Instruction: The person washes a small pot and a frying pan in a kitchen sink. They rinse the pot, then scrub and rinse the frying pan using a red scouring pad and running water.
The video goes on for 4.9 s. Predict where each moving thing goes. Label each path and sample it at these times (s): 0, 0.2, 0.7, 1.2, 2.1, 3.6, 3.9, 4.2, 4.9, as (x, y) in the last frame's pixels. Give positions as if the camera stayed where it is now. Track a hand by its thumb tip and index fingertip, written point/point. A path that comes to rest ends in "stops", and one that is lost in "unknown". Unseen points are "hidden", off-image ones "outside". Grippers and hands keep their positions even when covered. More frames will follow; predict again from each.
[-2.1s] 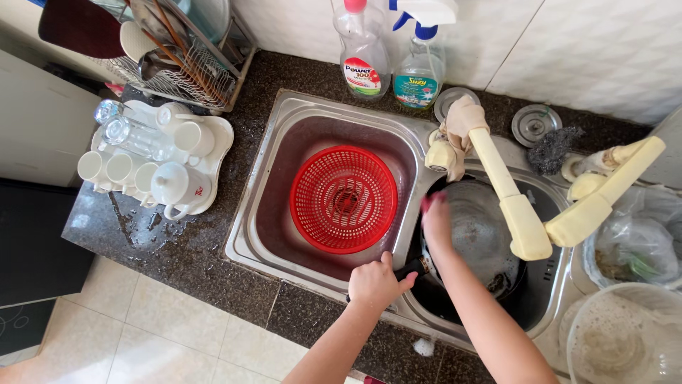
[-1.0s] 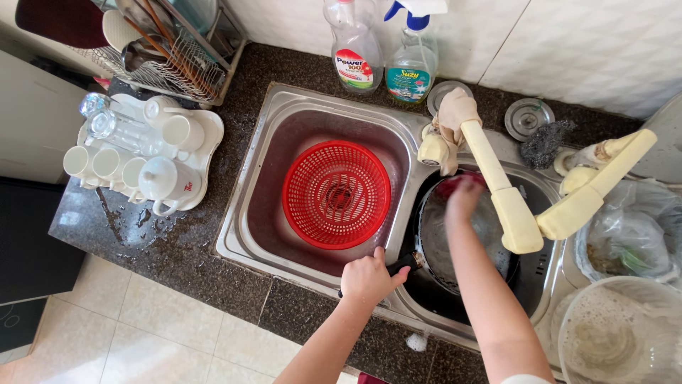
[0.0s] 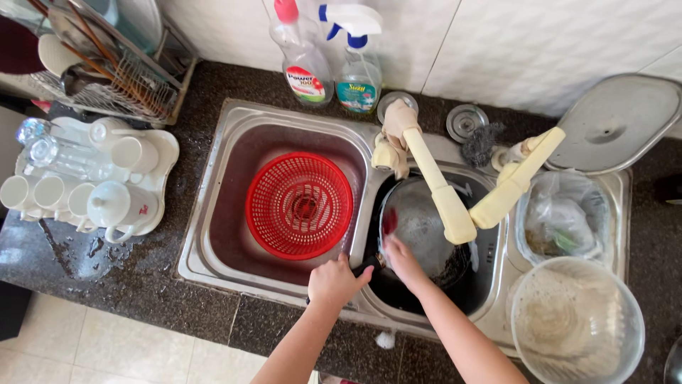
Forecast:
red scouring pad: (389, 223) (418, 261) (388, 216) (379, 226) hidden (387, 230) (388, 234) (440, 259) (407, 253)
right hand: (388, 243)/(380, 243) (418, 260)/(422, 274) (394, 207)/(389, 221) (391, 208)/(380, 222) (403, 265)/(401, 273) (390, 219)/(389, 238) (395, 218)/(388, 214) (436, 241)/(436, 249) (419, 233)/(435, 228)

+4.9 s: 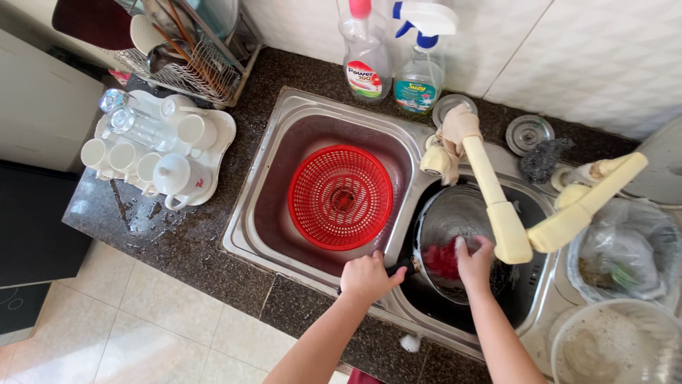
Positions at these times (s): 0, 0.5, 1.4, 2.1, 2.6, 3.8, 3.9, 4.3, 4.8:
black-handled frying pan: (461, 243) (467, 243) (464, 242) (469, 242) (470, 246) (473, 272) (473, 272) (473, 283) (467, 270)
red scouring pad: (443, 259) (446, 271) (447, 289) (429, 218) (502, 218) (406, 275) (387, 294) (412, 282) (503, 318)
left hand: (404, 271)/(373, 264) (404, 271)/(373, 263) (404, 273)/(373, 268) (404, 271)/(373, 263) (404, 273)/(373, 267) (341, 245)/(378, 256) (337, 242)/(375, 247) (360, 244)/(389, 250) (410, 331)/(399, 318)
right hand: (459, 241)/(476, 238) (444, 275)/(454, 270) (451, 281)/(458, 283) (438, 215)/(427, 220) (483, 216)/(487, 213) (405, 278)/(409, 266) (380, 288)/(374, 277) (423, 283)/(417, 276) (552, 314)/(542, 302)

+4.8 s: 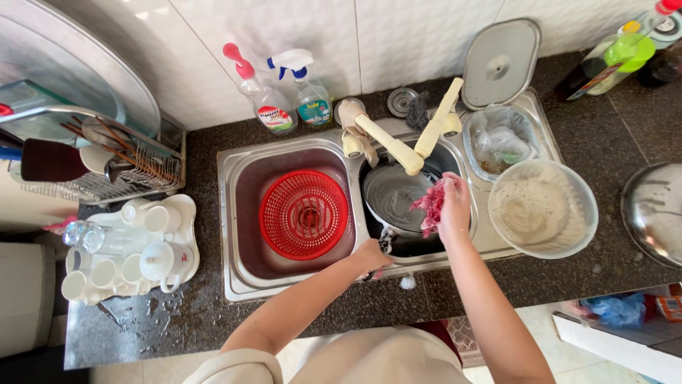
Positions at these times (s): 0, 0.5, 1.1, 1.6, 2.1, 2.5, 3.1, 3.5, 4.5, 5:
black-handled frying pan: (401, 196) (428, 211) (394, 205) (403, 196) (396, 192) (407, 183) (418, 184) (428, 215) (451, 192) (452, 191)
red scouring pad: (430, 205) (455, 193) (417, 214) (362, 202) (421, 192) (419, 227) (395, 218) (410, 184) (427, 256) (533, 213)
left hand: (394, 262)/(383, 261) (378, 250)/(397, 256) (363, 268)/(374, 273) (373, 276)/(367, 277) (361, 285)/(351, 260) (376, 277)/(372, 270) (387, 277)/(387, 273) (381, 295)/(374, 287) (351, 243)/(341, 235) (341, 232)/(340, 226)
right hand: (450, 183)/(444, 180) (490, 175)/(471, 174) (410, 200)/(407, 201) (358, 203)/(360, 198) (423, 172)/(414, 174) (415, 216)/(405, 221) (387, 216)/(408, 203) (404, 160)/(408, 163) (426, 234)/(410, 234) (536, 199)/(526, 203)

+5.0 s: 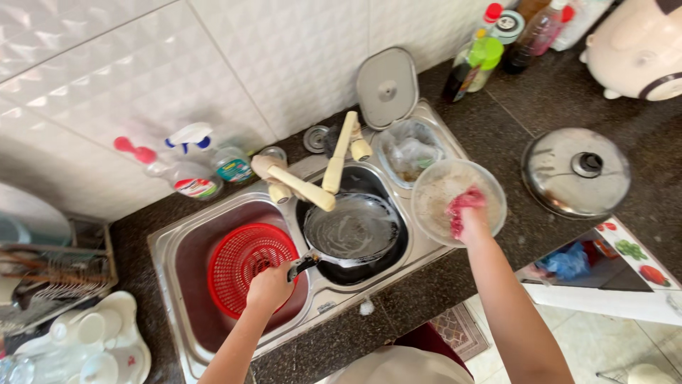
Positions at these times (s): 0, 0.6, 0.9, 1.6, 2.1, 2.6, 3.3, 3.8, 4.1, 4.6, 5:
black-handled frying pan: (352, 227) (356, 220) (362, 221) (293, 313) stops
red scouring pad: (464, 208) (448, 212) (448, 212) (446, 210) (445, 209) (452, 195) (358, 221) (342, 215) (347, 249) (350, 279) (315, 262)
steel lid with black knob: (576, 173) (576, 173) (583, 174) (483, 182) (375, 232) (326, 261) (345, 247) (342, 241) (337, 243) (338, 243) (358, 241)
left hand: (289, 277)/(287, 271) (322, 274)/(308, 264) (334, 265)/(320, 254) (391, 210)/(406, 201) (326, 256)/(341, 250) (285, 297)/(288, 285) (300, 273)/(287, 259) (297, 265)/(287, 251) (290, 271)/(286, 258) (287, 270)/(281, 256) (307, 267)/(303, 255)
right hand: (460, 196)/(453, 201) (561, 166)/(572, 155) (581, 168)/(590, 151) (509, 158)/(494, 150) (449, 218)/(449, 207) (447, 198)/(452, 186) (352, 204)/(351, 203) (345, 237)/(338, 225) (360, 261)/(355, 258) (363, 286)/(354, 294) (335, 269)/(314, 263)

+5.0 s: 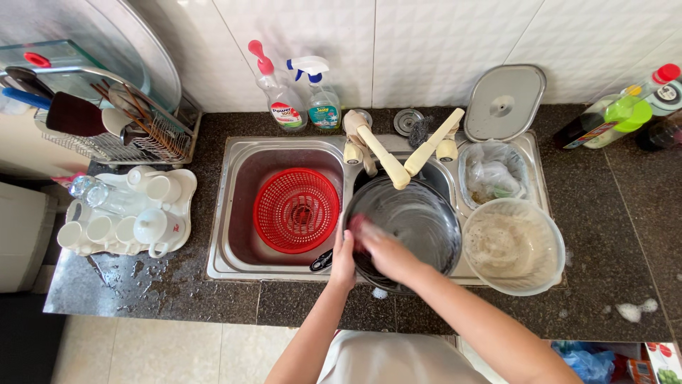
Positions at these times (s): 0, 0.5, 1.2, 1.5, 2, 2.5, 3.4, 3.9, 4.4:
red scouring pad: (358, 229) (422, 203) (421, 201) (359, 222) (404, 194) (431, 211) (417, 202) (441, 204) (508, 254)
steel lid with black knob: (403, 231) (396, 228) (398, 234) (415, 237) (426, 248) (405, 244) (415, 254) (431, 256) (509, 217)
left hand: (349, 230)/(349, 218) (342, 226)/(340, 211) (349, 228)/(345, 212) (361, 231)/(356, 216) (367, 229)/(365, 213) (349, 231)/(350, 220) (362, 230)/(358, 213) (384, 230)/(379, 211) (468, 212)/(467, 192)
right hand: (373, 245)/(357, 230) (382, 245)/(385, 218) (416, 215)/(424, 206) (359, 222)/(359, 223) (400, 199)/(406, 200) (431, 207)/(440, 211) (418, 224)/(419, 206) (428, 199)/(445, 195) (515, 244)/(518, 240)

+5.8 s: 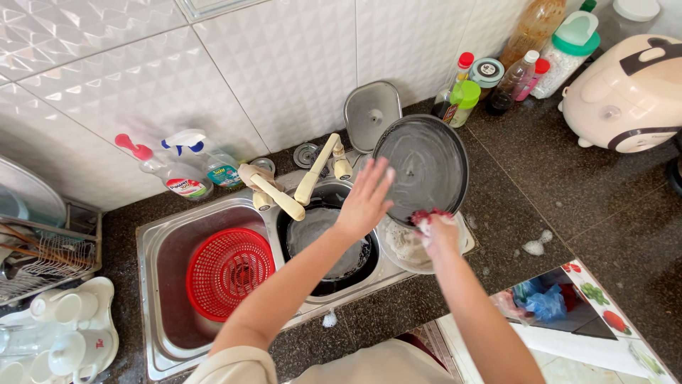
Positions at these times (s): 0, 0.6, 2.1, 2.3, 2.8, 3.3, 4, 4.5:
red scouring pad: (426, 221) (476, 187) (365, 211) (378, 149) (370, 216) (422, 223) (439, 273) (432, 245)
steel lid with black knob: (421, 171) (416, 179) (383, 180) (391, 202) (382, 186) (383, 188) (385, 226) (329, 261)
left hand: (388, 203)/(388, 174) (414, 207)/(415, 201) (333, 191)/(348, 188) (336, 196)/(351, 193) (330, 196)/(346, 194) (326, 201)/(342, 201) (342, 256)/(332, 231) (295, 292)/(273, 265)
right hand: (431, 215)/(427, 216) (483, 184)/(478, 182) (357, 224)/(363, 200) (370, 153)/(379, 137) (365, 225)/(369, 210) (428, 186)/(414, 194) (432, 253)/(431, 253) (411, 230)/(424, 217)

